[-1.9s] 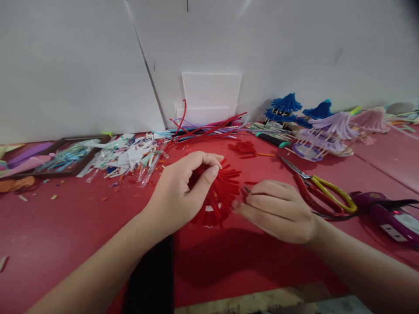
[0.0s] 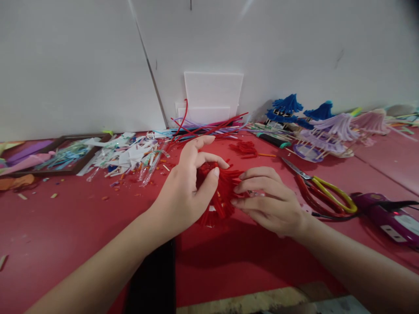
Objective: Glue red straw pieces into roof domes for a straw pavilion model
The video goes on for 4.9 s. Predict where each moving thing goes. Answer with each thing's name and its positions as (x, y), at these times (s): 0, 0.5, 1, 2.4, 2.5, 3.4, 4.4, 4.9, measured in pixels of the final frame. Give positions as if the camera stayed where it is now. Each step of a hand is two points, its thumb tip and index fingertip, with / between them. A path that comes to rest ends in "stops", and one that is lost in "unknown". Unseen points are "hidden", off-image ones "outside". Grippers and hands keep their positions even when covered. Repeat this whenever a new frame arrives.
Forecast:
red-roofed pavilion model: (217, 195) (217, 195) (217, 195) (204, 185) stops
bunch of long colored straws: (209, 128) (209, 128) (209, 128) (209, 128) (209, 128) (205, 129) (202, 127) (200, 129)
left hand: (216, 171)/(225, 157) (218, 171)/(228, 164) (218, 171)/(226, 159) (158, 124)/(169, 124) (160, 132)/(167, 129) (176, 166)/(181, 165) stops
right hand: (239, 202)/(235, 206) (247, 205)/(236, 207) (245, 210)/(235, 200) (234, 141)/(228, 142) (216, 142)/(214, 143) (201, 137)/(199, 133) (201, 128)/(200, 123) (203, 129)/(202, 125)

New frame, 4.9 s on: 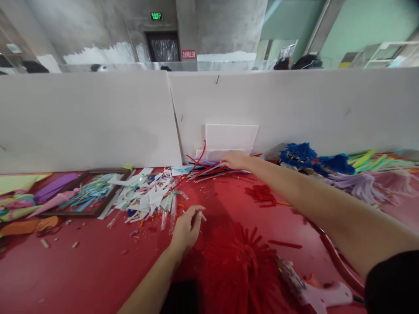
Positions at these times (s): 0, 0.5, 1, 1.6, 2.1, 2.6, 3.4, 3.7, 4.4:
pink hot glue gun: (314, 292) (314, 292) (314, 292) (314, 292) (314, 292) (310, 288) (373, 248) (294, 227) (293, 222)
long translucent glue stick: hidden hidden (260, 105) (328, 165) (335, 192) outside outside outside outside
bunch of long colored straws: (218, 167) (224, 169) stops
left hand: (199, 212)/(203, 210) (217, 171)/(213, 157) (181, 176)/(176, 186) outside outside outside (379, 308)/(346, 272) (337, 285)/(329, 277) (332, 281)/(327, 267)
right hand: (221, 168)/(220, 163) (222, 162)/(221, 161) (272, 130)/(268, 130) (339, 178)/(313, 163) (318, 197)/(317, 205) outside/(319, 282) (381, 286)/(365, 276) (387, 250)/(343, 232) outside

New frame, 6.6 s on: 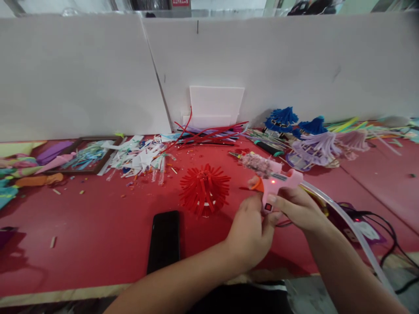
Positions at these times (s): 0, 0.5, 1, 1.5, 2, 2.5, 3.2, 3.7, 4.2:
red-roofed pavilion model: (204, 190) (204, 190) (204, 190) (214, 189) (214, 190) (213, 190) stops
pink hot glue gun: (271, 174) (278, 181) (271, 206) (267, 208) (265, 209) (266, 210) (272, 213) (275, 218) (266, 211)
long translucent glue stick: (354, 229) (334, 224) (311, 236) (309, 240) (307, 244) (310, 240) (316, 233) (312, 239) (308, 245)
left hand: (275, 213)/(271, 206) (195, 218)/(171, 194) (207, 221)/(181, 177) (204, 204)/(186, 177) (205, 207)/(192, 182) (206, 208)/(195, 187) (205, 207)/(192, 185) (204, 207)/(191, 185) (201, 209)/(198, 191)
right hand: (262, 200)/(260, 192) (255, 188)/(257, 178) (257, 202)/(254, 197) (259, 205)/(253, 199) (257, 205)/(253, 202) (258, 207)/(257, 205) (263, 210)/(267, 211) (265, 207)/(260, 202) (253, 206)/(255, 205)

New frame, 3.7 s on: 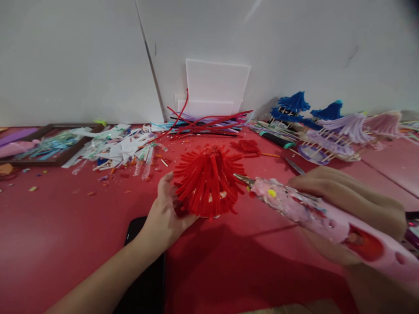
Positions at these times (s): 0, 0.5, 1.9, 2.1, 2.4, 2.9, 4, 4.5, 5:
pink hot glue gun: (327, 222) (303, 210) (309, 223) (310, 223) (311, 223) (308, 176) (246, 180) stops
long translucent glue stick: (404, 262) (402, 276) (399, 268) (400, 267) (402, 265) (413, 251) (283, 254) stops
short red straw piece: (262, 185) (262, 185) (262, 185) (262, 185) (262, 185) (262, 185) (279, 180) (259, 121) (239, 187)
left hand: (201, 208)/(184, 178) (197, 212)/(193, 187) (197, 212)/(195, 185) (197, 212)/(196, 185) (198, 212)/(196, 186) (197, 207)/(184, 178) (145, 195)/(147, 170) (221, 128)/(224, 128) (222, 163)/(209, 193)
right hand: (298, 204)/(292, 196) (278, 203)/(281, 201) (290, 209)/(298, 212) unknown

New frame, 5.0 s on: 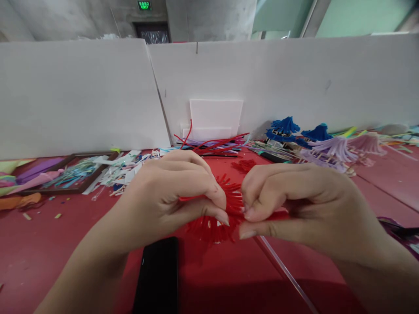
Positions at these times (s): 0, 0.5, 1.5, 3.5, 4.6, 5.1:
pink hot glue gun: (249, 202) (249, 202) (249, 202) (257, 164) (264, 167) (258, 168)
long translucent glue stick: (287, 273) (287, 273) (287, 273) (272, 259) (272, 266) (276, 262)
short red straw piece: (241, 215) (237, 185) (226, 211) hidden hidden hidden
left hand: (228, 199)/(220, 221) (199, 174)/(212, 163) (220, 188)/(214, 161) unknown
right hand: (239, 235)/(258, 236) (268, 211)/(266, 223) (242, 224)/(237, 222) (268, 181)/(269, 171) (273, 186)/(270, 174) (271, 181)/(269, 172)

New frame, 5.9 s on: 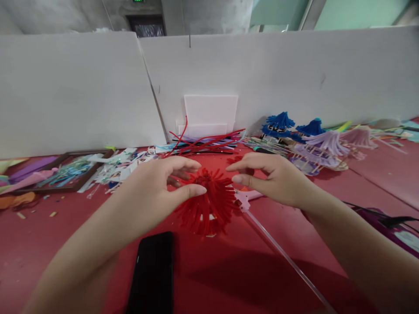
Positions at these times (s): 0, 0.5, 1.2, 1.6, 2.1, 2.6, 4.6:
pink hot glue gun: (245, 198) (245, 198) (245, 198) (245, 198) (245, 198) hidden (298, 253)
long translucent glue stick: (287, 258) (287, 258) (287, 258) (287, 258) (287, 258) (287, 258) (333, 281)
short red straw piece: hidden hidden hidden (241, 160) (234, 171) (223, 209) (171, 195)
left hand: (206, 183)/(199, 170) (206, 181)/(205, 170) (205, 188)/(210, 172) (211, 189)/(211, 171) (217, 175)/(219, 181) (212, 197)/(214, 210) (174, 195)/(172, 198)
right hand: (232, 177)/(226, 173) (205, 180)/(211, 182) (252, 169)/(248, 168) (240, 160)/(240, 163) (228, 177)/(226, 179) (228, 225)/(236, 225) (286, 230)/(272, 221)

